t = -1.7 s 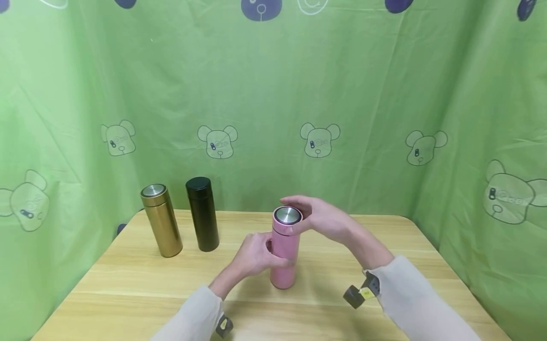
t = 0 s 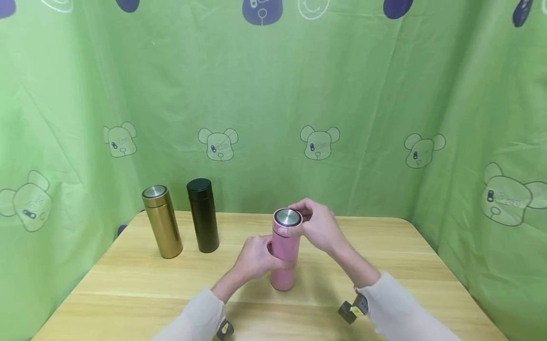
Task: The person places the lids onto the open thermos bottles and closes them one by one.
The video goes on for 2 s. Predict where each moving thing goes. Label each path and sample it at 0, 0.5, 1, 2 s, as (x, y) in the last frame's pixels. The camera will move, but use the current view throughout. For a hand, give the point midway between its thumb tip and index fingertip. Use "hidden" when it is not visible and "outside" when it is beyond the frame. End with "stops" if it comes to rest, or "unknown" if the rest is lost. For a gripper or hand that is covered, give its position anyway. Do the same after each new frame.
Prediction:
pink thermos bottle: (284, 263) (284, 264) (283, 263) (239, 229)
pink thermos lid with steel top: (287, 222) (287, 222) (287, 222) (237, 194)
left hand: (302, 256) (301, 256) (300, 255) (256, 222)
right hand: (299, 218) (298, 220) (299, 221) (307, 237)

